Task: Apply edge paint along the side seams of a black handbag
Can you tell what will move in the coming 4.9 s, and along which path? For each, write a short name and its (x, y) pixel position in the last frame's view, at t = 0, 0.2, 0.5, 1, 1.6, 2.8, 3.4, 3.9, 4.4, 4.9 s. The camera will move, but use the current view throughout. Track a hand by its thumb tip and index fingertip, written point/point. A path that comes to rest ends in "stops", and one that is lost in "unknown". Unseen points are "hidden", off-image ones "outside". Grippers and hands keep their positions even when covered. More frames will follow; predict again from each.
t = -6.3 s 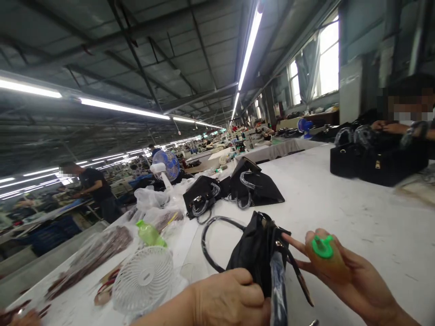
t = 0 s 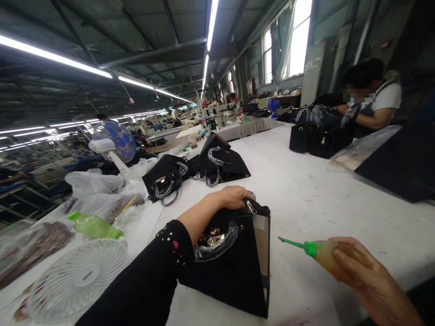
black handbag with plastic-wrapped handles: (228, 258) (235, 274) (235, 280) (237, 280) (235, 282) (235, 285) stops
squeeze bottle with green nozzle: (334, 258) (329, 255) (322, 250) (313, 247) (308, 241) (311, 263) (313, 271) (317, 275) (317, 273) (318, 303)
left hand: (243, 209)/(252, 209) (249, 225)/(258, 224) (249, 229)/(256, 229) stops

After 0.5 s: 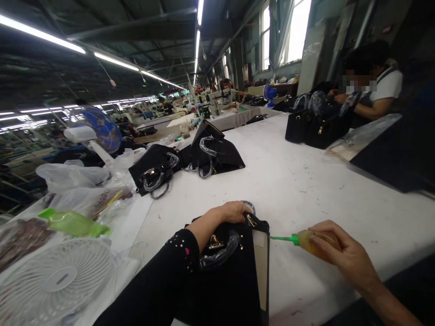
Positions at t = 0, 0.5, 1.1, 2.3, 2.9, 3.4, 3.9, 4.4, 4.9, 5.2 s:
squeeze bottle with green nozzle: (317, 244) (308, 241) (304, 236) (306, 258) (308, 267) (312, 271) (311, 268) (312, 300) (316, 317) (317, 318)
right hand: (314, 235)/(315, 235) (304, 239)/(303, 236) (302, 240)/(299, 234) (304, 257)/(300, 252) (307, 265)/(301, 263) (310, 273)/(305, 270) (312, 277)/(308, 272) (317, 301)/(308, 297) (320, 316)/(310, 310) (318, 317)/(313, 317)

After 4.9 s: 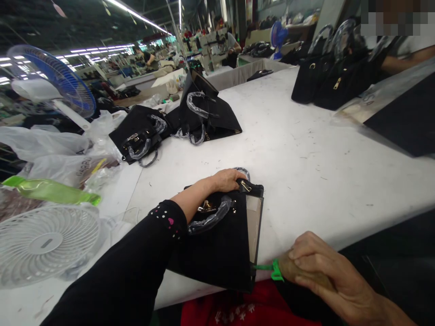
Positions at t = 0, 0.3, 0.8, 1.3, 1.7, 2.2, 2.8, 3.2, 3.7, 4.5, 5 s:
black handbag with plastic-wrapped handles: (217, 239) (217, 239) (216, 241) (214, 243) (209, 240) (208, 194) (208, 200) (206, 199) (202, 205) (203, 221) (204, 232)
squeeze bottle with green nozzle: (300, 272) (301, 272) (302, 266) (307, 275) (308, 271) (318, 235) (282, 190) (280, 191) (284, 195) (286, 210) (288, 216)
left hand: (236, 188)/(244, 189) (236, 189)/(244, 189) (234, 189)/(242, 189) (232, 189)/(240, 189) (226, 185)/(235, 185) (212, 170)/(220, 168) (219, 174)/(221, 174) (218, 175)/(221, 175) (210, 187)/(213, 186) (203, 206)/(211, 207) (196, 222)/(206, 225)
right hand: (304, 269)/(296, 268) (302, 270)/(298, 272) (301, 269)/(295, 265) (302, 269)/(302, 270) (305, 269)/(304, 269) (314, 233)/(315, 227) (280, 188)/(280, 186) (278, 189)/(278, 188) (282, 194)/(282, 192) (285, 208)/(284, 206) (287, 216)/(286, 213)

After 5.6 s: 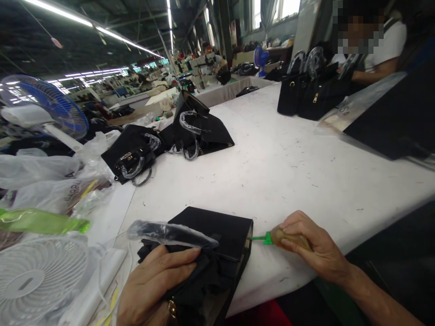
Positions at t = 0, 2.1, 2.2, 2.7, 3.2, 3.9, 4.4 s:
black handbag with plastic-wrapped handles: (204, 258) (210, 258) (209, 259) (209, 262) (210, 265) (210, 268) (208, 269)
squeeze bottle with green nozzle: (287, 240) (297, 255) (298, 268) (297, 266) (300, 264) (296, 266) (299, 274)
left hand: (183, 279)/(197, 275) (194, 303)/(200, 287) (192, 303)/(200, 287) (196, 290)/(207, 283) (197, 284)/(210, 283) (201, 282)/(214, 278) (197, 282)/(219, 277)
right hand: (286, 242)/(284, 241) (294, 255)/(293, 252) (294, 260)/(293, 260) (294, 265)/(293, 265) (299, 258)/(298, 258) (297, 265)/(296, 266) (297, 271)/(297, 272)

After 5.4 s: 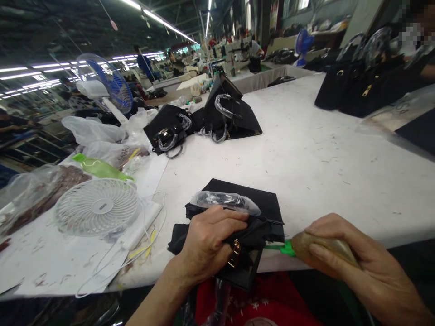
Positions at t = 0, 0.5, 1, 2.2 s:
squeeze bottle with green nozzle: (319, 252) (340, 261) (332, 279) (333, 276)
right hand: (318, 249)/(316, 246) (329, 251)/(330, 245) (325, 265)/(322, 262) (326, 267)/(324, 260)

